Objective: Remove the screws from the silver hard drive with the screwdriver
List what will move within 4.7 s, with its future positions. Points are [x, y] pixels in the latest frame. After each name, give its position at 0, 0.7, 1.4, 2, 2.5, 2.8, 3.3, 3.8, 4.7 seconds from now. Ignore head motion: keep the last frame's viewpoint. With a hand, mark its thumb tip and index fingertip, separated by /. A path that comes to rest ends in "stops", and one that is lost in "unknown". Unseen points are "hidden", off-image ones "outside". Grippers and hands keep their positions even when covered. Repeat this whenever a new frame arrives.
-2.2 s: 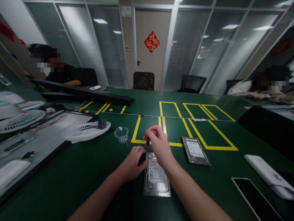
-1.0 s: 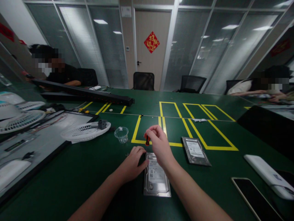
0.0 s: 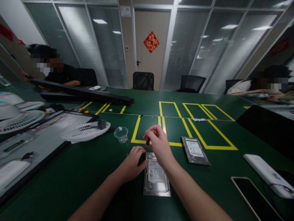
left hand: [147, 160]/[149, 154] [147, 160]/[149, 154] [147, 160]/[149, 155] [146, 157]/[148, 149] [147, 157]/[152, 145] [146, 155]/[151, 143] stops
right hand: [146, 130]/[149, 131] [146, 130]/[146, 133] [146, 130]/[147, 133] [145, 129]/[146, 134] [145, 130]/[142, 133] [156, 139]/[155, 136] [248, 205]/[264, 202] [249, 204]/[265, 196] outside

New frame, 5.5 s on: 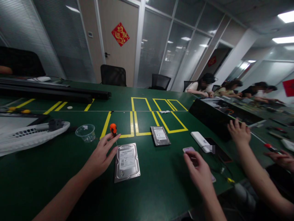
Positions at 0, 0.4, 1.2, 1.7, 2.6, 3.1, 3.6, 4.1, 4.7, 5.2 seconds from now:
orange and black screwdriver: [114, 133] [115, 133] [120, 129] [117, 136] stops
left hand: [116, 147]/[120, 135] [117, 147]/[121, 136] [111, 145]/[112, 138] [116, 151]/[116, 143] [118, 153]/[119, 147] stops
right hand: [185, 155]/[186, 154] [124, 138]/[130, 128] [111, 123]/[113, 124] [112, 125]/[113, 124] [114, 124]/[112, 129] [114, 124]/[113, 129] [116, 123]/[114, 129] [114, 124]/[115, 128] [114, 124]/[112, 128] [112, 124]/[112, 129]

